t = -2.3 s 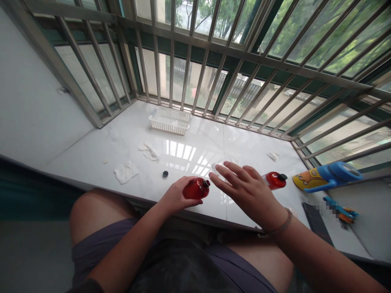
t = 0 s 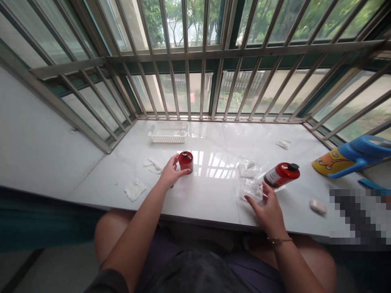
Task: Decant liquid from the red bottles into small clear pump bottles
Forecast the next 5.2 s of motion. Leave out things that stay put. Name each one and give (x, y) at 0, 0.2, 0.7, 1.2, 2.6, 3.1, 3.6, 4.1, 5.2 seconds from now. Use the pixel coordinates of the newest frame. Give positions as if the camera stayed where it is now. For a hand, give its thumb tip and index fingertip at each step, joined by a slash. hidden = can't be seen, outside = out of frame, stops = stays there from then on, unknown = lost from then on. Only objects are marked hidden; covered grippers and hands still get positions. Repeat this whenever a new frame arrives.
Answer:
small clear square bottle: (252, 190) (251, 190) (249, 190) (249, 190) (251, 189) (251, 190) (250, 191) (250, 190) (266, 191)
crumpled white tissue: (135, 190) (135, 190) (134, 188) (189, 201) (209, 198) (222, 203) (229, 209) (209, 207) hidden
left hand: (189, 170)/(180, 155) (167, 174)/(165, 169) (138, 188)/(139, 190) (191, 214)/(194, 206) (213, 218)/(215, 202) (226, 226)/(228, 210) (222, 227)/(234, 217) (203, 220)/(211, 212) (233, 200)/(235, 188)
right hand: (246, 196)/(263, 182) (245, 196)/(264, 183) (244, 196)/(262, 182) (244, 196)/(262, 182) (245, 196)/(262, 183) (245, 196)/(262, 183) (245, 195)/(261, 183) (245, 195)/(262, 183) (255, 194)/(278, 186)

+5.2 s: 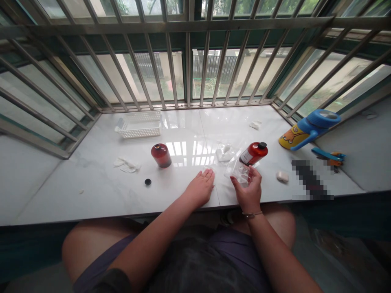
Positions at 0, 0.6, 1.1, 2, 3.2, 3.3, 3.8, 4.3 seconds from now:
crumpled white tissue: hidden (195, 199) (190, 198) (180, 195) (180, 195) (180, 195) (173, 187) (174, 187)
left hand: (213, 186)/(214, 174) (190, 215)/(199, 201) (191, 192)/(194, 189) (142, 177)/(143, 185) (174, 189)/(175, 186) (176, 190)/(177, 190) (174, 194)/(174, 189) (167, 191)/(170, 190)

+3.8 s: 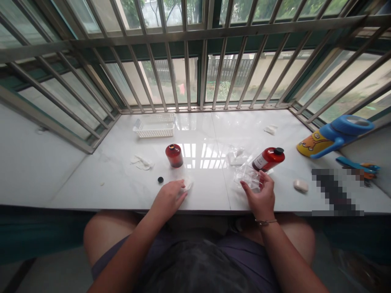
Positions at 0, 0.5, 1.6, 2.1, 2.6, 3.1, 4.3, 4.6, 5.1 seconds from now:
small clear square bottle: (248, 177) (247, 178) (259, 180) (253, 177) (250, 177) (248, 180) (243, 178) (238, 179) (237, 179)
crumpled white tissue: (186, 186) (185, 186) (239, 181) (191, 178) (145, 187) (131, 184) (127, 187) stops
left hand: (185, 193)/(185, 188) (178, 190)/(181, 189) (234, 185)/(233, 185) (184, 183)/(189, 182) (141, 189)/(141, 188) (130, 192)/(131, 188) (180, 160)/(167, 144) (174, 169)/(158, 154) (181, 157)/(170, 145)
right hand: (242, 182)/(261, 171) (241, 182)/(260, 171) (250, 182)/(273, 174) (245, 182)/(266, 173) (243, 182)/(263, 172) (242, 183)/(263, 171) (236, 183)/(253, 170) (233, 185)/(246, 171) (232, 186)/(244, 170)

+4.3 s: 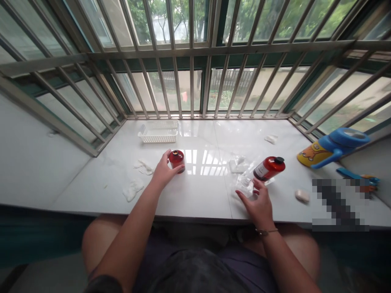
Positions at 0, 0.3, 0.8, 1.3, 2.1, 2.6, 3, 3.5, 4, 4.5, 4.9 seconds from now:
red bottle: (177, 160) (177, 161) (177, 161) (169, 146) (173, 171) (173, 171) (173, 171) (173, 171) (172, 171) (176, 175) (180, 178)
small clear square bottle: (246, 186) (240, 187) (239, 187) (237, 187) (237, 187) (235, 190) stops
small black bottle cap: (163, 185) (163, 185) (163, 185) (163, 185) (163, 185) (163, 184) (198, 204) (210, 202) (176, 164) (174, 169) (179, 174)
left hand: (183, 166)/(171, 150) (177, 175)/(162, 159) (185, 163)/(174, 151) (170, 144)/(166, 134) (177, 175)/(171, 161) (165, 187)/(164, 183) (197, 201)/(199, 203) (196, 198)/(195, 193) (180, 173)/(169, 158) (185, 178)/(180, 165) (190, 186)/(184, 169)
right hand: (238, 191)/(255, 178) (235, 193)/(249, 179) (234, 194)/(246, 179) (234, 194)/(247, 179) (234, 194)/(245, 179) (232, 197)/(243, 180) (220, 218)/(223, 203) (212, 208)/(210, 198) (177, 168)/(172, 162) (179, 171)/(171, 166) (182, 177)/(178, 171)

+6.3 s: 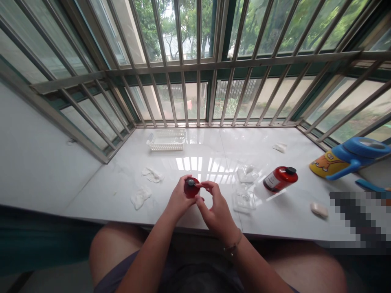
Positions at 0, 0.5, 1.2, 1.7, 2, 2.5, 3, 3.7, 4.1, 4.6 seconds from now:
white pump head with tube: (147, 172) (147, 172) (154, 172) (148, 170) (149, 166) (240, 218) (269, 194) (251, 195) stops
left hand: (202, 200)/(191, 176) (148, 172)/(152, 170) (158, 173)/(156, 169) (151, 167)/(146, 166) (153, 168)/(148, 165) (228, 220)/(234, 210) (251, 220)/(243, 187) (250, 210)/(248, 186) stops
right hand: (199, 197)/(202, 185) (218, 222)/(211, 227) (218, 229)/(214, 234) (217, 231)/(213, 236) (217, 230)/(213, 233) (231, 220)/(232, 211) (260, 195)/(263, 191) (252, 203)/(258, 190) (256, 206)/(262, 194) (256, 209)/(264, 197)

